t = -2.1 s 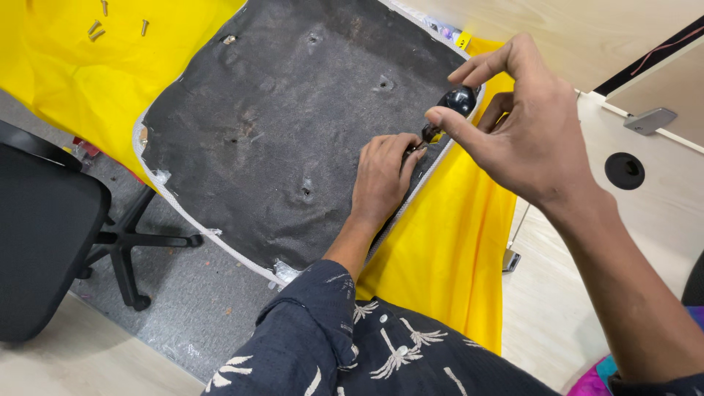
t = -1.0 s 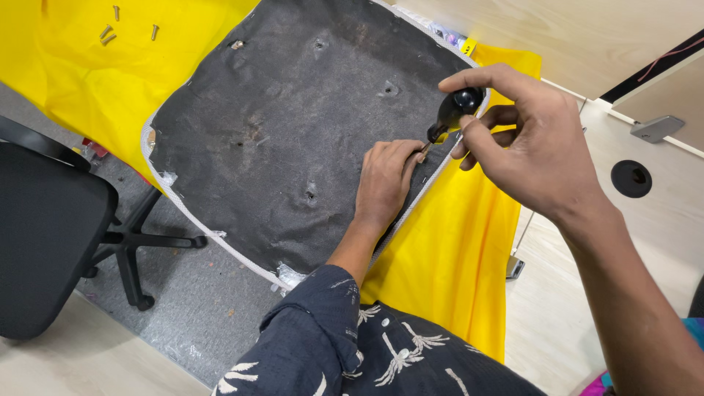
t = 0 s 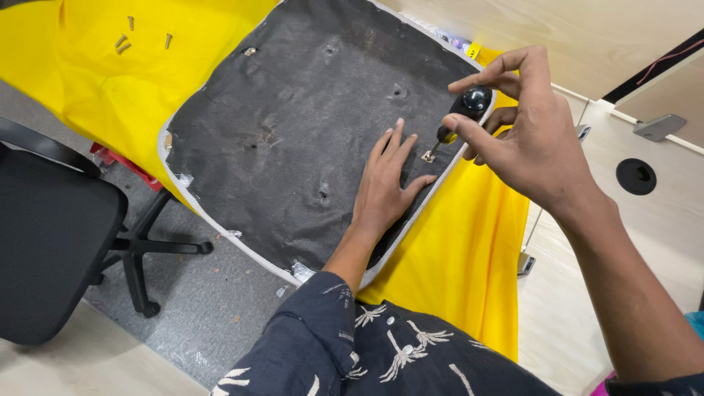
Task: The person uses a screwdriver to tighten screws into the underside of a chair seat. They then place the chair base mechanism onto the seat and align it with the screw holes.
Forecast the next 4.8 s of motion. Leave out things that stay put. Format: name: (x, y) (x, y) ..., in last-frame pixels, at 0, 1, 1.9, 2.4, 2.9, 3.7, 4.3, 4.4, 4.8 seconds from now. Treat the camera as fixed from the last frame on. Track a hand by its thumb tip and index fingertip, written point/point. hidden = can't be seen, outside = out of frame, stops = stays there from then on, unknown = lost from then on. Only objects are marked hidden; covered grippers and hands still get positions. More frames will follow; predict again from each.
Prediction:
black and yellow screwdriver: (456, 119) (481, 107) (471, 110) (479, 109) (482, 108) (466, 115) (463, 116) (464, 116) (462, 110)
small metal screw: (429, 158) (451, 154) (452, 158) (453, 159) (447, 157) stops
left hand: (432, 181)/(414, 136) (406, 181)/(382, 150) (403, 178)/(382, 151) (402, 178)/(381, 151) stops
right hand: (454, 121)/(485, 77) (493, 106)/(469, 78) (466, 121)/(481, 90) (484, 107)/(469, 81) (473, 96)/(473, 80) (461, 119)/(446, 104) (437, 121)/(447, 87) (438, 117)/(445, 89) (467, 113)/(451, 91)

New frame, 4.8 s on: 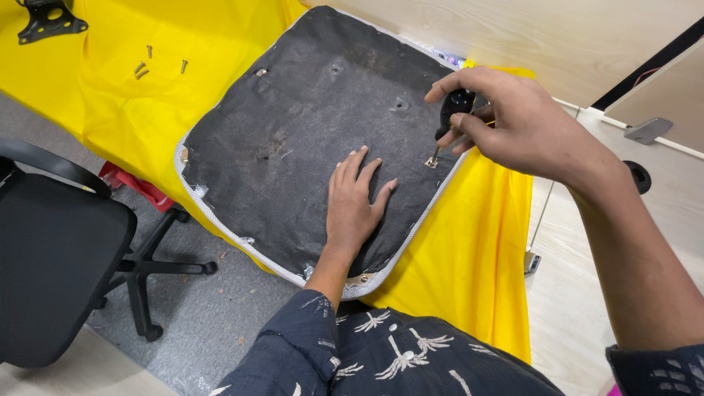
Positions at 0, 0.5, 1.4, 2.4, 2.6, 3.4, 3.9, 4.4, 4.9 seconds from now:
black and yellow screwdriver: (450, 118) (453, 121) (451, 106) (450, 98) (452, 92) (446, 97) (458, 96) (451, 103) (447, 108)
left hand: (393, 185)/(378, 162) (395, 185)/(378, 161) (386, 201)/(374, 173) (327, 199)/(300, 173) (327, 200)/(301, 174) (317, 201)/(297, 178) stops
right hand: (454, 120)/(439, 101) (443, 120)/(443, 109) (462, 98)/(464, 68) (435, 81)/(446, 53) (451, 69)/(450, 43) (458, 71)/(448, 44) (456, 67)/(470, 46) (457, 76)/(451, 47) (444, 84)/(468, 62)

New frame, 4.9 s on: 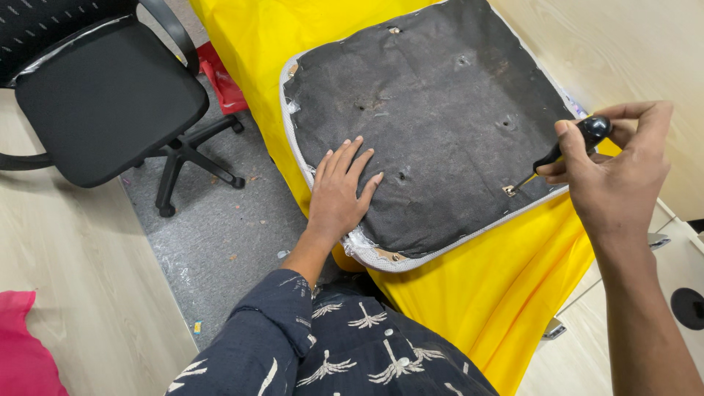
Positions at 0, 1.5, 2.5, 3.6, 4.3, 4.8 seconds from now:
black and yellow screwdriver: (557, 153) (579, 159) (577, 167) (596, 172) (586, 182) (580, 157)
right hand: (570, 129)/(604, 120) (636, 129)/(614, 133) (613, 139)/(603, 140) (619, 165)/(626, 141) (626, 174)/(622, 148) (624, 138)/(606, 125)

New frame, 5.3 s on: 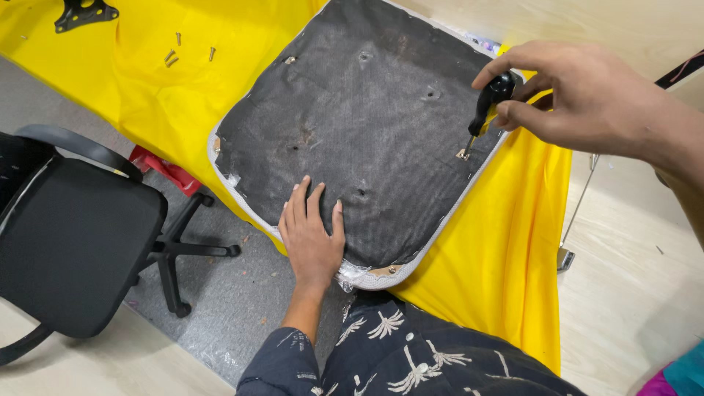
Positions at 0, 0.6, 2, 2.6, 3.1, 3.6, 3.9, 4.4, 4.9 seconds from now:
black and yellow screwdriver: (484, 108) (489, 112) (511, 113) (499, 116) (501, 114) (497, 112) (507, 120) (495, 119) (495, 117)
left hand: (338, 208)/(320, 186) (337, 197)/(322, 190) (346, 171)/(329, 153) stops
right hand: (503, 110)/(488, 89) (510, 114)/(495, 89) (514, 115)/(514, 93) (500, 99)/(528, 88) (512, 102)/(527, 75) (512, 119)/(501, 95) (505, 126)/(522, 93) (507, 116)/(527, 93) (520, 109)/(512, 93)

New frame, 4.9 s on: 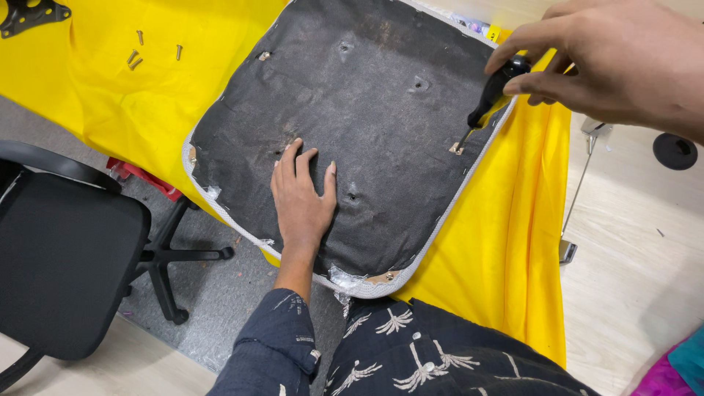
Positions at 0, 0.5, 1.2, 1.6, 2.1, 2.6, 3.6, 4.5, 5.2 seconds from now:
right hand: (517, 92)/(508, 71) (514, 96)/(517, 82) (497, 102)/(491, 65) (501, 97)/(519, 65) (497, 97)/(522, 71) (506, 94)/(510, 61) (507, 96)/(508, 69) (496, 80)/(547, 90) (516, 101)/(499, 75)

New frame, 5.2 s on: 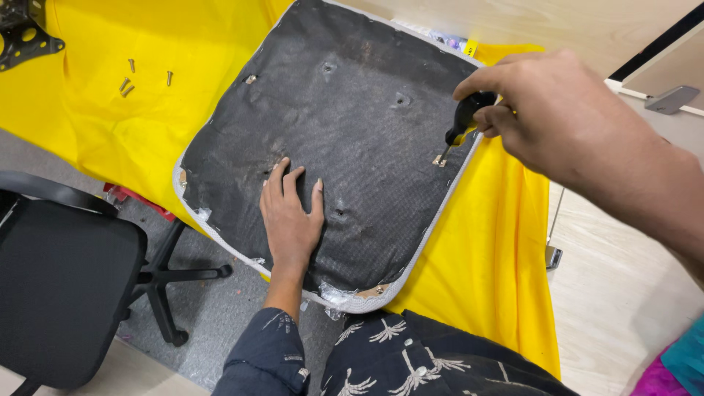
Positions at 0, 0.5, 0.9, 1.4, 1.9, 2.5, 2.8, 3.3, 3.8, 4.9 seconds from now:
black and yellow screwdriver: (462, 122) (458, 124) (460, 119) (463, 111) (447, 120) (465, 112) (458, 114) (464, 129) (486, 155) (347, 162)
left hand: (318, 185)/(298, 169) (317, 187)/(297, 170) (316, 186)/(297, 170) (316, 186)/(297, 169) (316, 187)/(298, 170) (317, 187)/(297, 171) (315, 188)/(297, 172) (315, 190)/(298, 173) (315, 192)/(295, 169) (311, 219)/(291, 192)
right hand: (486, 118)/(470, 95) (452, 107)/(492, 105) (449, 84)/(510, 102) (467, 109)/(462, 86) (428, 114)/(471, 100) (474, 114)/(463, 90) (464, 114)/(468, 92) (452, 119)/(507, 117) (486, 177)/(514, 151) (338, 173)/(358, 177)

